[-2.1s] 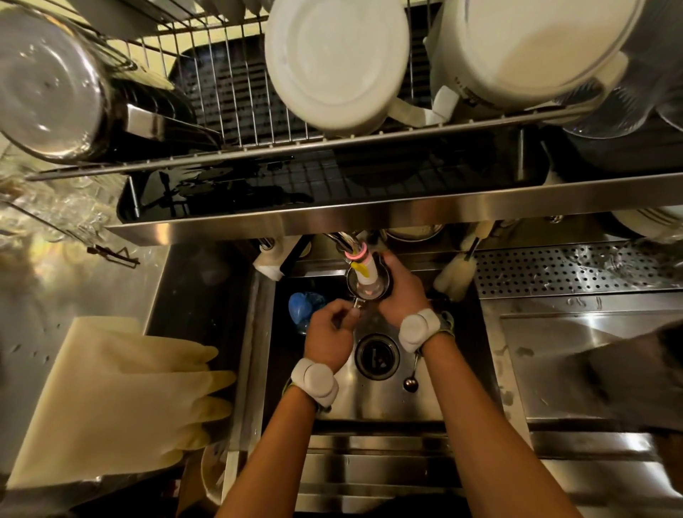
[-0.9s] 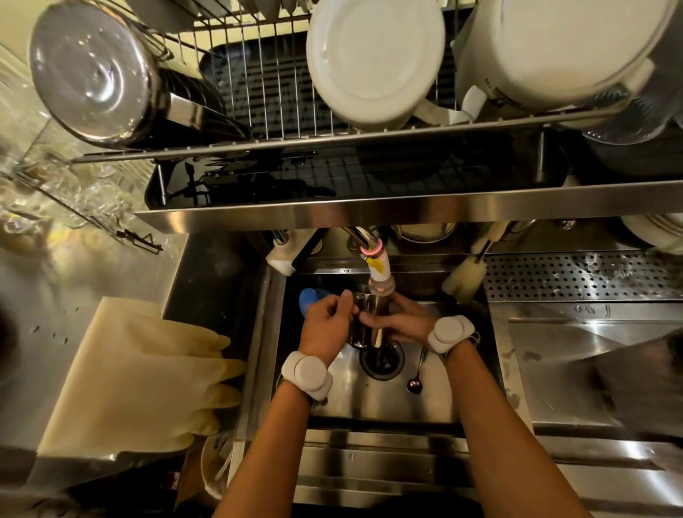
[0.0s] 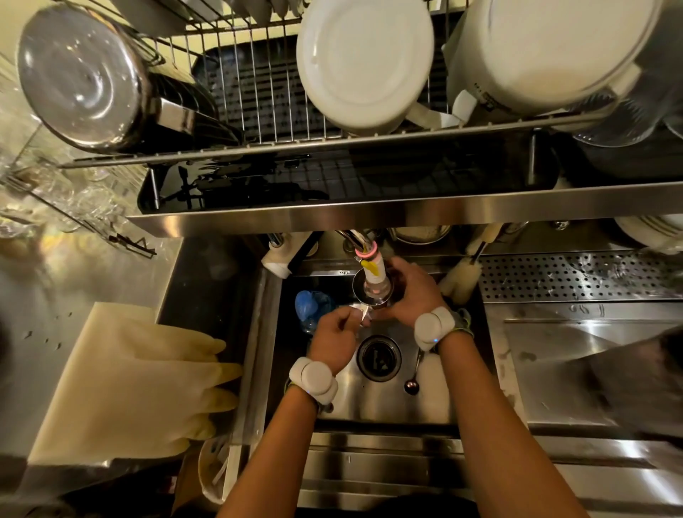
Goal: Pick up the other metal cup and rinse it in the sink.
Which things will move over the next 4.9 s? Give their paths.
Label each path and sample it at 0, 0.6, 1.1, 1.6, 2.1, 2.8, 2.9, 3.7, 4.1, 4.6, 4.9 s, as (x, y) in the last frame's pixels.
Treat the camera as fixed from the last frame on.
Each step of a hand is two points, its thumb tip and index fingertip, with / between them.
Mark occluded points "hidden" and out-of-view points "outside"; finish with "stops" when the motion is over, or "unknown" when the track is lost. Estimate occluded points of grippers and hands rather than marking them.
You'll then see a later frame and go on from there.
small metal cup with handle: (375, 289) (370, 289) (376, 287) (389, 291) (375, 313) (376, 287) (373, 286) (373, 320) (380, 296) (377, 292) (386, 299)
left hand: (357, 314)/(369, 325) (347, 312)/(356, 323) (360, 314)/(369, 307) (365, 311)/(377, 310) (352, 305)/(359, 323) (350, 306)/(356, 308) (349, 306)/(356, 307) (342, 296)/(354, 308) (355, 303)/(361, 303) (352, 310)/(362, 304) (357, 315)/(369, 314)
right hand: (365, 319)/(378, 263) (358, 316)/(373, 269) (368, 295)/(378, 261) (384, 318)/(396, 271) (367, 335)/(377, 295) (358, 313)/(380, 269) (361, 309)/(381, 266) (365, 327)/(379, 297) (363, 327)/(379, 285) (366, 318)/(377, 262) (375, 331)/(381, 283)

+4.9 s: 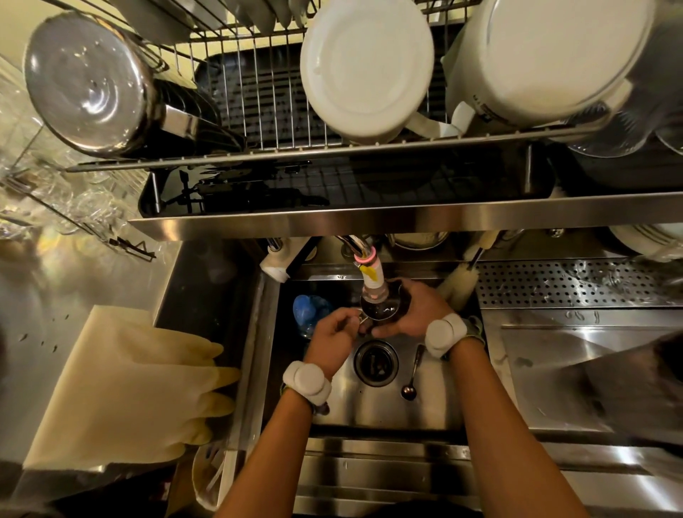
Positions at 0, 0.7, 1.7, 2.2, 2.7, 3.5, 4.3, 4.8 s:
small metal cup with handle: (384, 304) (377, 309) (363, 324) (352, 342) (349, 349) (367, 297) (376, 297) (371, 320)
left hand: (355, 320)/(367, 319) (333, 296)/(340, 289) (335, 310)/(343, 300) (337, 316)/(345, 299) (343, 308)/(345, 297) (336, 312)/(346, 312) (350, 315)/(360, 310) (338, 293)/(343, 300)
right hand: (373, 336)/(379, 288) (367, 332)/(377, 302) (350, 327)/(352, 314) (348, 327)/(341, 344) (353, 320)/(338, 352) (355, 321)/(370, 280) (368, 321)/(382, 275) (359, 316)/(369, 293)

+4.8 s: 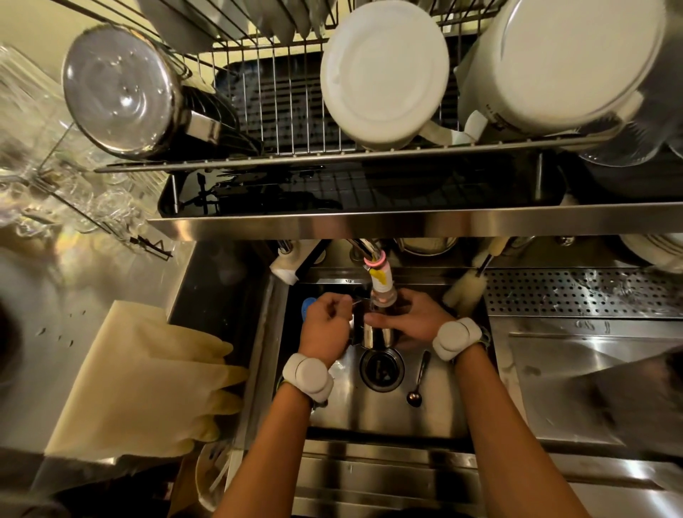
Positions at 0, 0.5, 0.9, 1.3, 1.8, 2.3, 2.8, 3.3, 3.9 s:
small metal cup with handle: (379, 324) (382, 303) (378, 298) (386, 304) (379, 326) (380, 301) (383, 294) (387, 291) (375, 311)
left hand: (346, 296)/(351, 303) (353, 306)/(358, 306) (349, 314)/(358, 311) (364, 318)/(369, 312) (350, 294)/(352, 309) (352, 305)/(358, 306) (353, 309)/(361, 300) (368, 315)/(375, 300) (349, 310)/(355, 322)
right hand: (367, 319)/(377, 297) (365, 332)/(376, 293) (368, 325)/(386, 281) (380, 326)/(393, 278) (370, 322)/(377, 304) (363, 329)/(376, 289) (369, 317)/(381, 270) (379, 312)/(384, 263) (364, 337)/(365, 305)

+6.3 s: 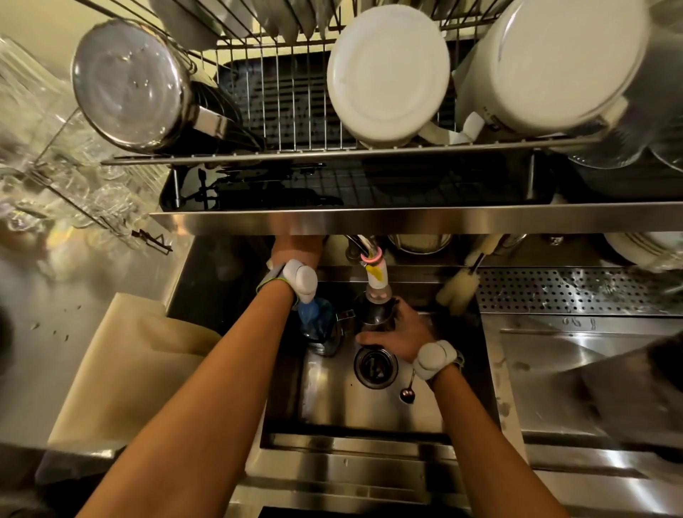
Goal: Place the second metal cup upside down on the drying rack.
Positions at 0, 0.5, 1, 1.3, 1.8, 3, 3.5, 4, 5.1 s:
small metal cup with handle: (375, 317) (371, 338) (353, 346) (350, 345) (355, 353) (319, 366) (312, 361) (298, 364) (224, 296)
right hand: (359, 339)/(375, 305) (355, 352)/(362, 328) (358, 345)/(343, 351) (353, 346)/(338, 358) (373, 334)/(383, 342) (343, 352)/(353, 363) (347, 347)/(348, 359) (324, 348)/(331, 361) (276, 280)/(286, 297)

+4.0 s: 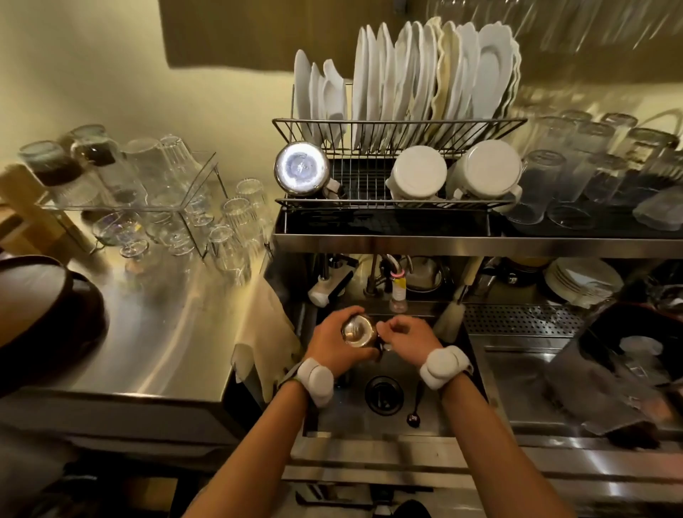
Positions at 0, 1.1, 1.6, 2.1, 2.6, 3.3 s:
small metal cup with handle: (359, 331) (354, 255) (356, 124) (355, 149) (360, 161) (356, 163)
left hand: (379, 355)/(363, 308) (376, 281)/(352, 226) (378, 159)/(353, 87) (367, 180)/(356, 120) (368, 189)/(360, 134) (362, 178)/(355, 140)
right hand: (375, 321)/(379, 332) (381, 246)/(383, 257) (392, 119)/(392, 144) (381, 155)/(381, 170) (376, 164)/(381, 154) (374, 151)/(377, 159)

